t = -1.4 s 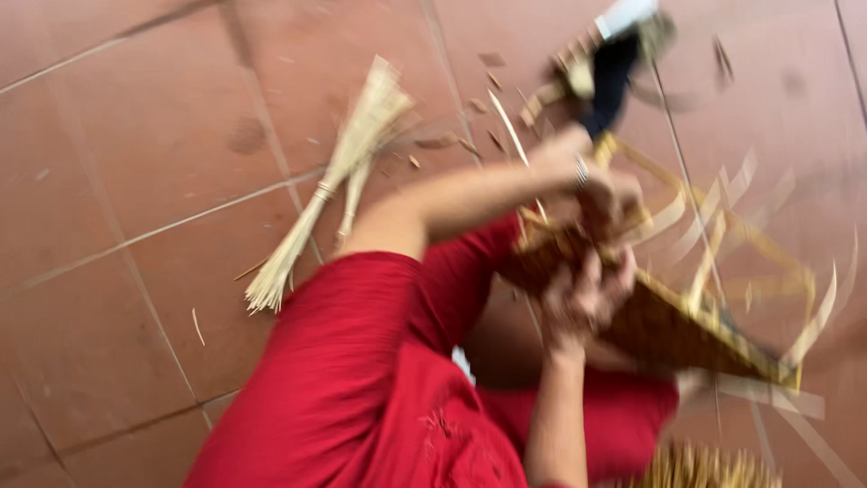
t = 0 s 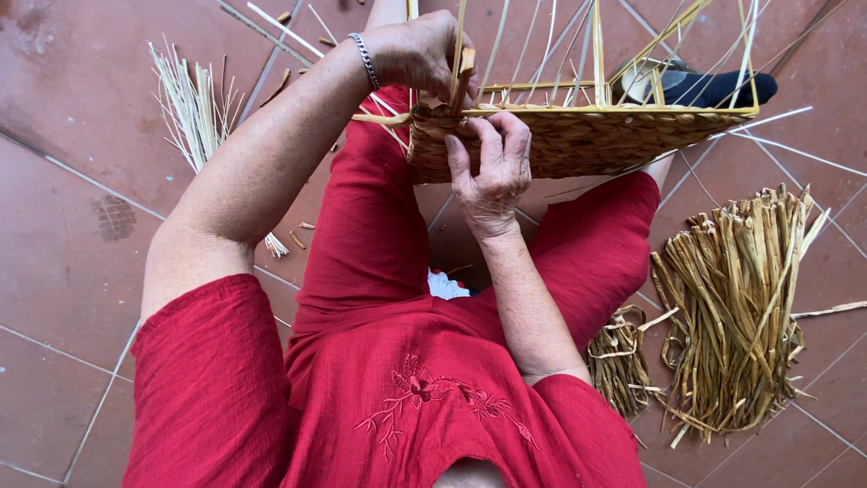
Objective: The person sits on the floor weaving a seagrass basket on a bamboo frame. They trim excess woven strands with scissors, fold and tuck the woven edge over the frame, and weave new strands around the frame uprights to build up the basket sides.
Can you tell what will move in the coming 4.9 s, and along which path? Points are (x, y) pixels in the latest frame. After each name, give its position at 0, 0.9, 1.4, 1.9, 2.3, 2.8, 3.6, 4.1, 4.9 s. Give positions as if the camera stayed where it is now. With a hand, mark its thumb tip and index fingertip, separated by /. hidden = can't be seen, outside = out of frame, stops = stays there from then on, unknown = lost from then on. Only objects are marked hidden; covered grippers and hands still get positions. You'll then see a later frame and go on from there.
woven seagrass basket on frame: (569, 125) (576, 130) (589, 128) (584, 122) (580, 126) stops
brown seagrass weaving strand: (462, 79) (470, 141) (513, 145) (472, 50) (467, 68) (466, 77) (469, 82) (475, 89) (470, 93)
left hand: (457, 105)/(466, 93) (454, 121)/(457, 105) (444, 115)/(459, 91) (475, 87)/(477, 75) (468, 61)/(485, 46) (483, 60)/(482, 59) (477, 75)/(483, 50) (478, 99)/(477, 89) (475, 113)/(485, 100)
right hand: (457, 132)/(473, 120) (472, 175)/(482, 163) (524, 115)/(506, 113) (529, 53)/(503, 56) (482, 151)/(490, 121) (479, 154)/(487, 118) (474, 158)/(485, 122) (474, 161)/(485, 124) (478, 136)/(497, 130)

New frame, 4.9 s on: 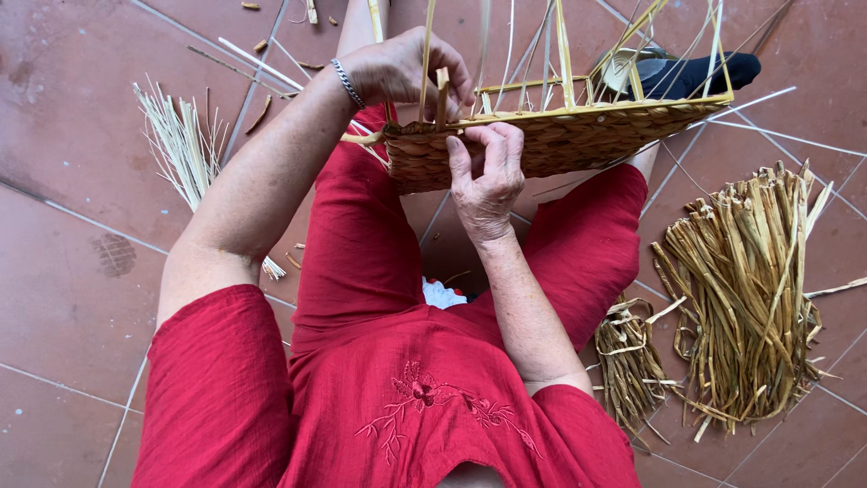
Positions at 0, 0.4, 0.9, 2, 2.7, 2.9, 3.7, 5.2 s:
brown seagrass weaving strand: (443, 98) (464, 137) (484, 167) (483, 127) (467, 60) (467, 60) (479, 49) (456, 97)
left hand: (451, 117)/(460, 103) (445, 120)/(462, 124) (461, 95)/(454, 112) (442, 85)/(456, 70) (454, 103)/(464, 70) (449, 111)/(462, 66) (448, 73)/(450, 33) (458, 83)/(460, 83)
right hand: (455, 139)/(472, 131) (481, 161)/(491, 167) (510, 201)/(521, 204) (487, 102)/(469, 105) (468, 126)/(471, 123) (461, 113)/(467, 116) (465, 91)/(468, 86) (471, 155)/(474, 133)

